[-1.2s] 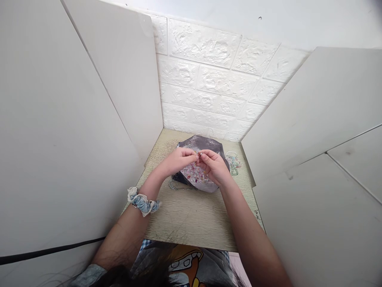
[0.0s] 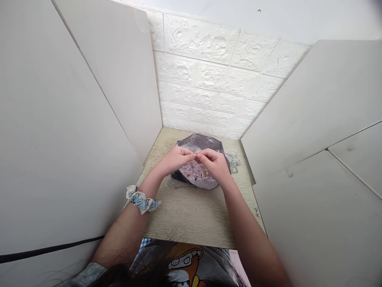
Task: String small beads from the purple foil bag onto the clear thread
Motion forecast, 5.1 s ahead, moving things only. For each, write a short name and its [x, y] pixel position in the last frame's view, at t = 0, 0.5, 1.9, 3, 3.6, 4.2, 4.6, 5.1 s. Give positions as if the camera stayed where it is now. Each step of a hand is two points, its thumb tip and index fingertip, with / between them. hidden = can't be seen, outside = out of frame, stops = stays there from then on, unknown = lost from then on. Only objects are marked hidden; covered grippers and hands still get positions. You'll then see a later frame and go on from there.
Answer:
clear beading thread: [195, 156] [197, 155] [207, 150] [199, 154] stops
left hand: [199, 156]/[196, 165] [199, 153]/[192, 163] [177, 154]/[178, 165] [201, 155]/[201, 158] [198, 153]/[194, 158] stops
right hand: [198, 156]/[196, 159] [201, 154]/[197, 157] [245, 140]/[241, 143] [204, 153]/[199, 155] [213, 167]/[210, 171] [202, 157]/[201, 161] [202, 154]/[202, 153] [200, 155]/[200, 153]

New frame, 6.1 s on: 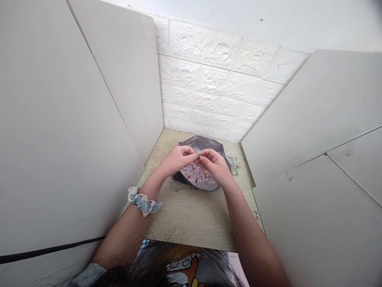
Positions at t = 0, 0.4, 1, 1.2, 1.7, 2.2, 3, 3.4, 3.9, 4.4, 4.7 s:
clear beading thread: [197, 156] [198, 156] [198, 158] [198, 156] [200, 155] [194, 150] [193, 148] [196, 153] stops
left hand: [199, 156]/[195, 162] [200, 156]/[195, 162] [203, 155]/[197, 164] [200, 148]/[202, 163] [201, 156]/[199, 161] [195, 148]/[194, 152] [194, 147]/[191, 152] [198, 152]/[196, 157] [198, 156]/[195, 164] stops
right hand: [200, 157]/[200, 156] [201, 157]/[199, 156] [200, 159]/[199, 162] [199, 160]/[198, 161] [202, 156]/[200, 157] [196, 168]/[193, 170] [192, 169]/[192, 173] [199, 155]/[198, 156] stops

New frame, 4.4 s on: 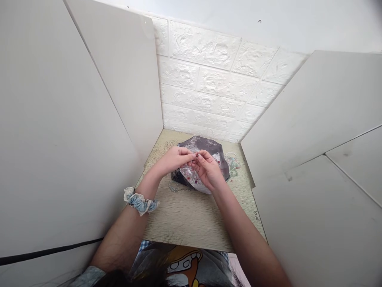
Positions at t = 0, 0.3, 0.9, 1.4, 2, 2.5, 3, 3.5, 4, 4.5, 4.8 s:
left hand: [198, 156]/[195, 164] [198, 157]/[195, 164] [198, 156]/[196, 163] [198, 155]/[196, 163] [198, 156]/[193, 164] [198, 160]/[201, 163] [194, 149]/[193, 152] [193, 148]/[193, 152] [195, 156]/[193, 161] [197, 159]/[193, 165] [196, 158]/[194, 164]
right hand: [199, 156]/[199, 155] [198, 157]/[199, 155] [198, 157]/[199, 154] [198, 156]/[199, 154] [196, 157]/[196, 156] [198, 157]/[196, 159] [190, 167]/[188, 169] [187, 170]/[187, 174] [195, 158]/[194, 161] [199, 156]/[198, 156] [198, 156]/[198, 156]

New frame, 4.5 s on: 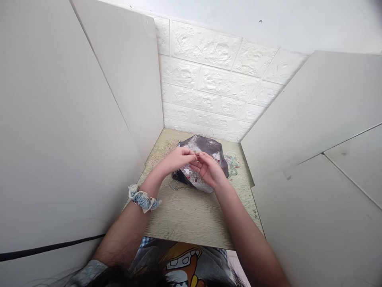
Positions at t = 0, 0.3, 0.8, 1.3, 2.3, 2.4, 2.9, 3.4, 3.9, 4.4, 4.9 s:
clear beading thread: [195, 157] [195, 157] [194, 156] [194, 156] [193, 156] [193, 156] [196, 156] [203, 154] [209, 151] [210, 150] [205, 148]
left hand: [197, 158]/[194, 164] [196, 157]/[195, 163] [195, 157]/[191, 162] [195, 157]/[192, 163] [196, 157]/[194, 164] [196, 157]/[195, 163] [199, 157]/[198, 162] [192, 164]/[191, 167] [181, 155]/[176, 165] [180, 158]/[185, 165] [177, 141]/[186, 166]
right hand: [199, 155]/[199, 155] [198, 155]/[198, 155] [198, 155]/[198, 154] [198, 156]/[197, 154] [195, 157]/[195, 156] [196, 157]/[195, 156] [199, 156]/[195, 158] [214, 150]/[209, 152] [253, 145]/[249, 148] [252, 146]/[249, 147] [238, 141]/[232, 145]

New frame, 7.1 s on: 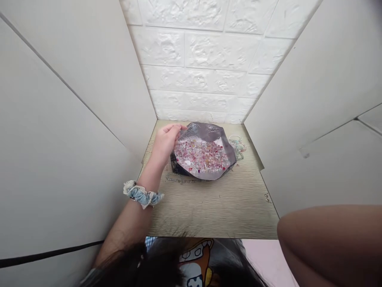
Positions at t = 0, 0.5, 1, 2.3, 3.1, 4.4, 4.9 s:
clear beading thread: [179, 130] [181, 139] [174, 139] [173, 148] [168, 145] stops
left hand: [182, 131]/[186, 134] [181, 135]/[186, 139] [174, 133]/[179, 137] [173, 148]/[168, 156] [166, 146]/[168, 153] [166, 146]/[169, 153] [170, 145]/[173, 151]

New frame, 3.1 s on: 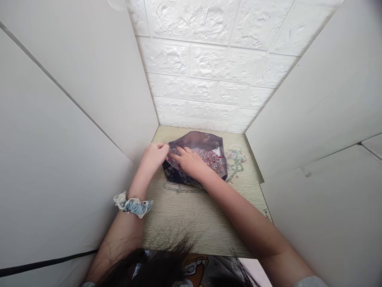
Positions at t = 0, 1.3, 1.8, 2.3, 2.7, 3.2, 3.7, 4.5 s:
clear beading thread: [168, 148] [167, 148] [169, 147] [180, 147] [181, 147] [180, 147] [190, 156] [190, 156]
left hand: [166, 149]/[168, 156] [166, 149]/[168, 157] [170, 149]/[172, 155] [180, 148]/[184, 153] [181, 148]/[185, 153] [180, 146]/[185, 151] [192, 156]/[193, 165] [191, 157]/[191, 166]
right hand: [181, 160]/[169, 154] [177, 158]/[168, 156] [185, 160]/[184, 163] [197, 160]/[195, 165] [193, 160]/[193, 164] [194, 154]/[191, 156] [193, 154]/[193, 157] [197, 153]/[196, 153]

